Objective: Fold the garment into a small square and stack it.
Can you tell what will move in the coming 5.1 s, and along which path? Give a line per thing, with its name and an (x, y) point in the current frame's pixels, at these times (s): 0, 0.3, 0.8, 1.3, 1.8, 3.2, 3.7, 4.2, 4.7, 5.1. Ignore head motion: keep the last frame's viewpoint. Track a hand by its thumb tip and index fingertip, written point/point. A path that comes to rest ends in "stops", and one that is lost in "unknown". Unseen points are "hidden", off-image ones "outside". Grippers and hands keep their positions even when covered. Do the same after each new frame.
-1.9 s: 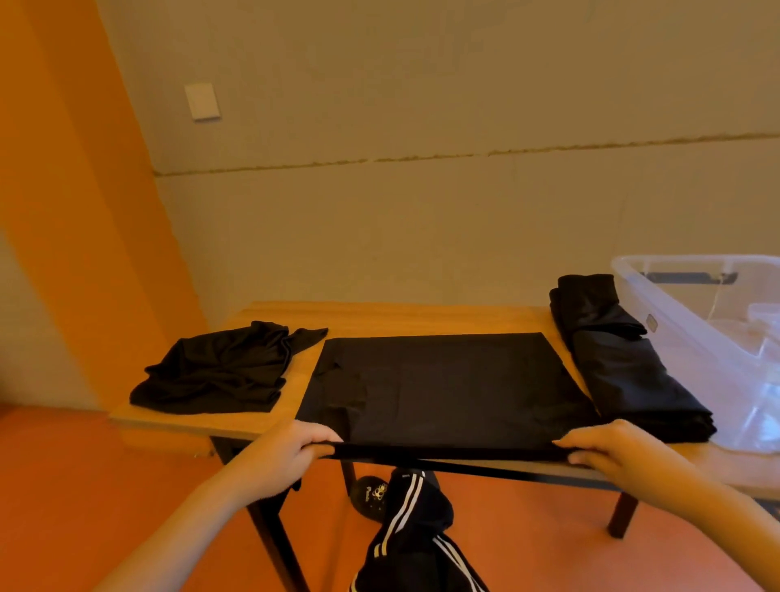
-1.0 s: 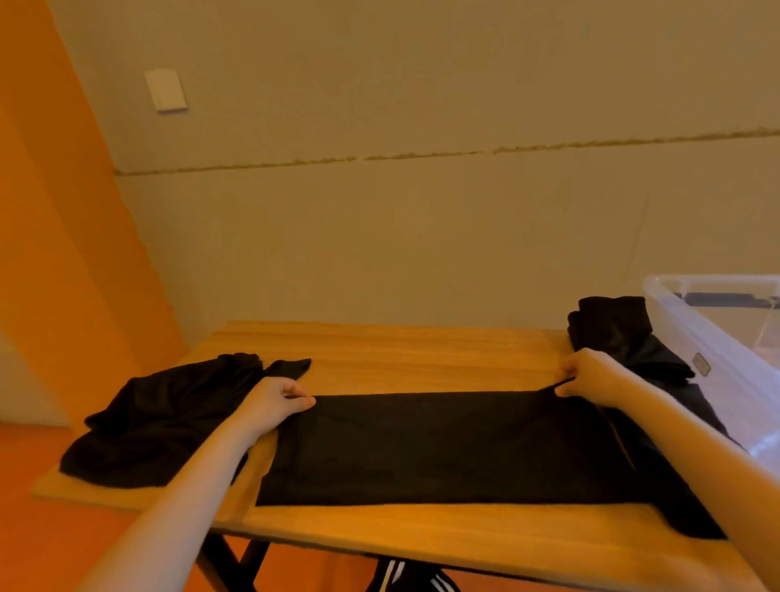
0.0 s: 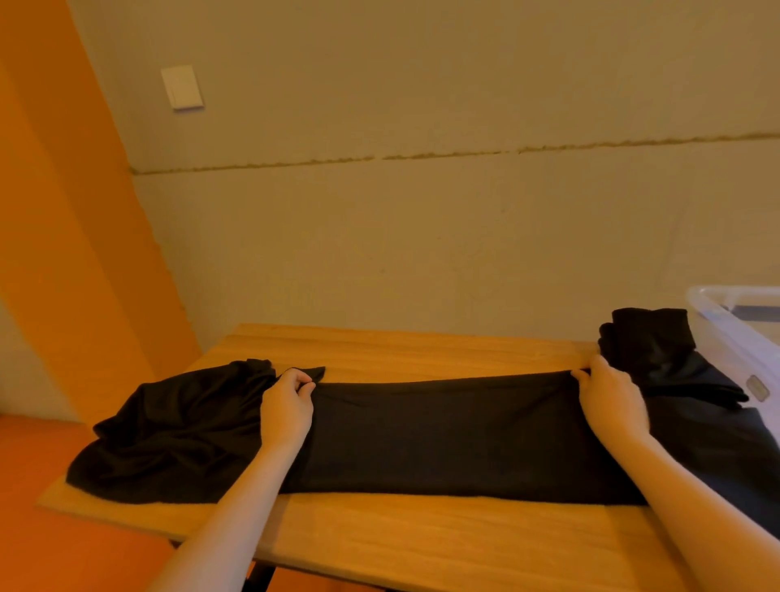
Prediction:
black garment: (451, 439) (456, 440) (454, 467) (441, 471) (449, 473) (456, 475) (454, 472) (460, 473) (495, 458) (489, 442)
left hand: (308, 379)/(309, 376) (330, 374)/(317, 362) (406, 454)/(384, 417) (283, 467)/(267, 493) (272, 482)/(261, 459) (310, 426)/(284, 407) (302, 393)/(299, 396) (424, 458)/(393, 414) (434, 424)/(385, 397) (544, 512)/(541, 452)
right hand: (577, 368)/(587, 383) (589, 387)/(590, 380) (527, 446)/(535, 407) (592, 428)/(609, 437) (621, 464)/(630, 444) (591, 419)/(593, 414) (613, 410)/(606, 405) (514, 445)/(517, 405) (564, 479)/(585, 435) (566, 528)/(541, 464)

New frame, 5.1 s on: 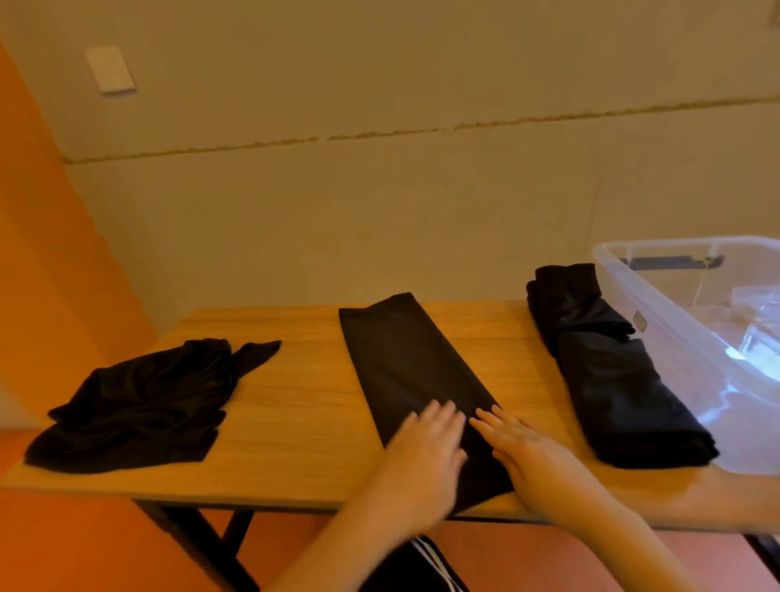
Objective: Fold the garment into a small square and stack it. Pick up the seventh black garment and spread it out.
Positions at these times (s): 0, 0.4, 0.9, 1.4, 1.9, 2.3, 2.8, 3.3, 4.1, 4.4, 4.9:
black garment: (420, 385) (425, 402) (434, 417) (444, 434) (446, 451) (427, 398) (427, 416) (427, 416) (431, 413) (437, 412) (438, 411)
left hand: (462, 433)/(462, 387) (429, 523)/(454, 493) (414, 453)/(425, 457) (390, 422)/(399, 413) (397, 411)/(407, 406) (373, 314)/(379, 317) (372, 344)/(370, 346) (372, 345)/(370, 345) (382, 346)/(375, 335) (381, 351)/(374, 335) (378, 352)/(374, 338)
right hand: (484, 447)/(466, 399) (480, 546)/(482, 485) (506, 464)/(491, 469) (505, 401)/(479, 406) (503, 410)/(489, 432) (462, 312)/(451, 322) (451, 349)/(458, 352) (458, 348)/(462, 350) (459, 361)/(465, 349) (465, 352)/(474, 339) (472, 369)/(474, 352)

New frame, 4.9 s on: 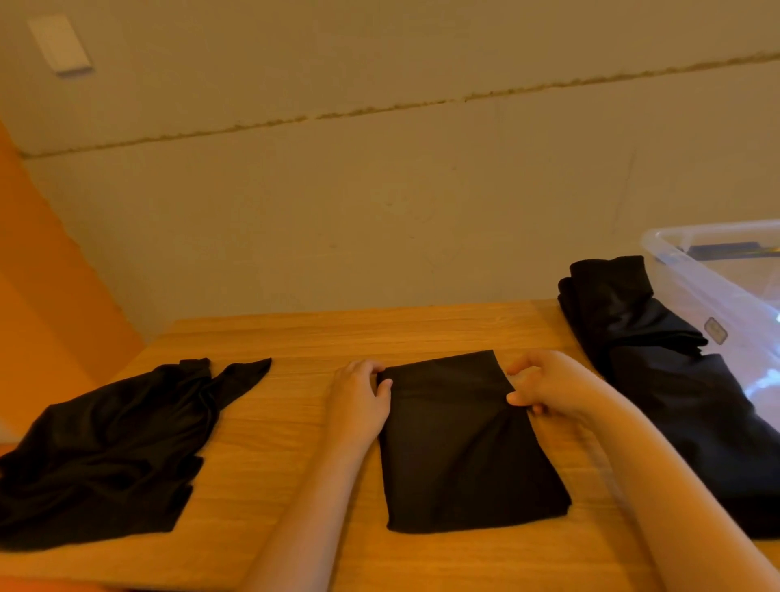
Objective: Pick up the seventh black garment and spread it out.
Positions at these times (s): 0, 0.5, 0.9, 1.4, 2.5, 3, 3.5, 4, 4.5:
black garment: (463, 446) (464, 438) (456, 426) (461, 458) (469, 464) (458, 459) (464, 462) (436, 439) (431, 436)
left hand: (387, 372)/(381, 355) (389, 371)/(385, 354) (460, 456)/(441, 401) (473, 556)/(434, 452) (404, 422)/(402, 421) (379, 436)/(365, 415) (420, 399)/(406, 390) (470, 498)/(454, 443) (437, 497)/(450, 475)
right hand: (504, 394)/(503, 370) (537, 408)/(534, 375) (471, 466)/(471, 406) outside/(501, 443) (521, 428)/(529, 410) (532, 439)/(526, 416) (534, 433)/(527, 427) (499, 477)/(480, 431) (492, 487)/(482, 479)

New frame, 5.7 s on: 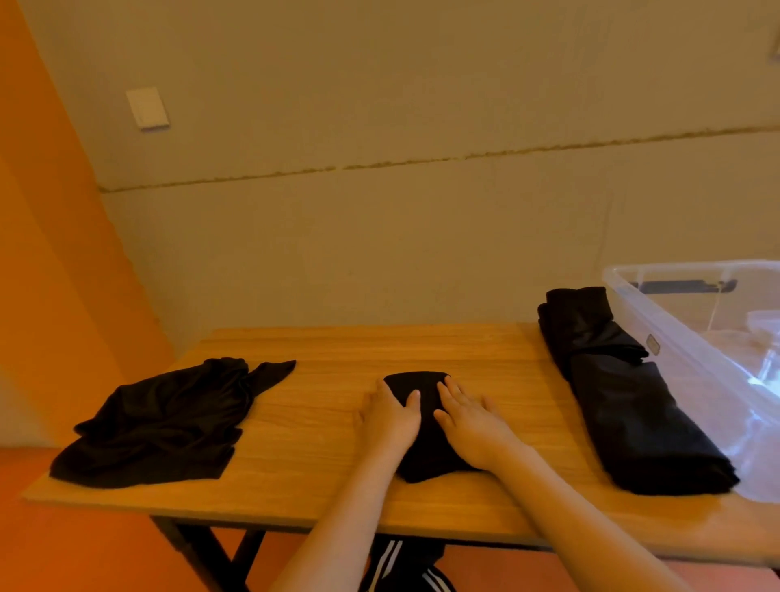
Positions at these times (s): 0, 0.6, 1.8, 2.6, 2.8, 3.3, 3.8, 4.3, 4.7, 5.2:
black garment: (427, 427) (474, 450) (680, 406) (678, 410) (678, 411) (657, 406) stops
black sleeveless garment: (162, 425) (162, 425) (162, 425) (162, 425) (162, 425) (162, 425) (159, 420) (323, 408) (330, 418) (361, 415)
left hand: (412, 388)/(373, 374) (456, 378)/(447, 352) (597, 353)/(589, 324) (633, 399)/(622, 359) (622, 403)/(613, 361) (370, 411)/(354, 382) (253, 421)/(220, 409) (423, 469)/(417, 423) (353, 433)/(364, 450) (401, 334)/(409, 353)
right hand: (433, 408)/(439, 378) (455, 431)/(508, 372) (696, 431)/(705, 414) (643, 421)/(635, 439) (668, 445)/(647, 401) (432, 437)/(445, 395) (395, 439)/(405, 394) (434, 395)/(430, 371) (428, 432)/(415, 417) (421, 331)/(427, 348)

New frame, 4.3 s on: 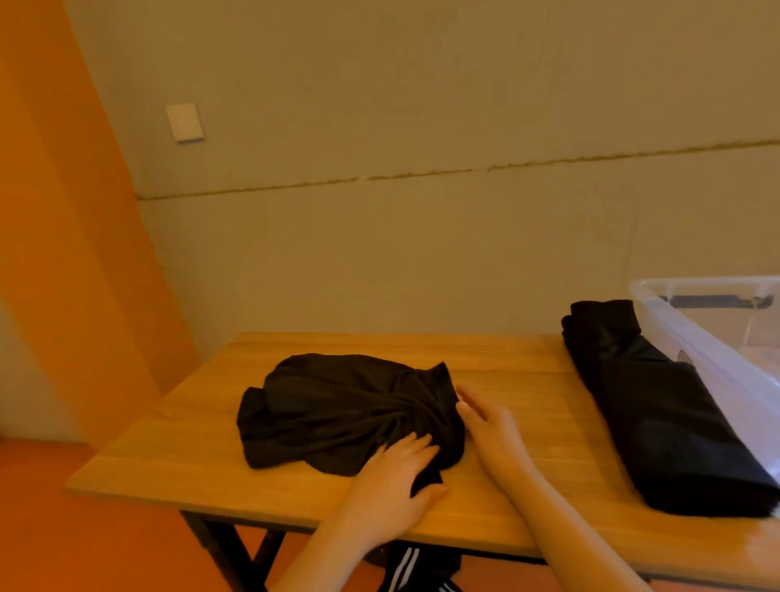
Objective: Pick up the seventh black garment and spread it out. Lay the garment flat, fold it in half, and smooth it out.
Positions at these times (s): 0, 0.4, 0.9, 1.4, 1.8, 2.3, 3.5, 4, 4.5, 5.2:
black sleeveless garment: (351, 413) (358, 422) (391, 420) (407, 337) (443, 248) (460, 218) (448, 119) (455, 115) (434, 156) (421, 226)
left hand: (446, 477)/(440, 431) (377, 438)/(388, 455) (426, 342)/(435, 361) (363, 250)/(370, 269) (350, 109)/(354, 120) (275, 50)/(305, 84) outside (157, 4)/(167, 28) (264, 45)/(270, 56) (213, 223)/(233, 222)
right hand: (457, 404)/(452, 380) (450, 441)/(437, 426) (447, 339)/(452, 357) (502, 269)/(511, 275) (578, 67)/(580, 85) (663, 29)/(658, 46) outside outside outside (648, 127)/(635, 159)

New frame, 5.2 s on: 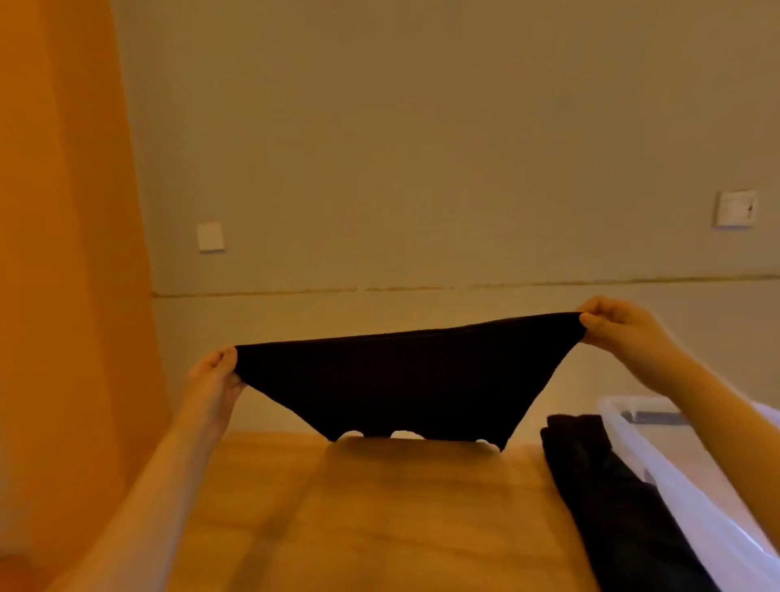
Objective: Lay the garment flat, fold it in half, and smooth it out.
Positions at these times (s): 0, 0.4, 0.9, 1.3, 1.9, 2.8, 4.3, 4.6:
black sleeveless garment: (408, 381) (414, 534) (419, 568) outside outside (423, 515) (401, 574) (410, 563)
left hand: (235, 350)/(253, 350) (214, 510)/(231, 517) (198, 515)/(217, 516) (178, 530)/(199, 533) (212, 494)/(228, 503) (362, 444)/(353, 425) (376, 488)/(368, 466) (330, 473)/(322, 457)
right hand: (571, 310)/(569, 325) (608, 493)/(595, 505) (628, 516)/(615, 529) (639, 529)/(634, 545) (607, 502)/(603, 520) (470, 435)/(477, 420) (407, 494)/(415, 469) (464, 474)/(474, 455)

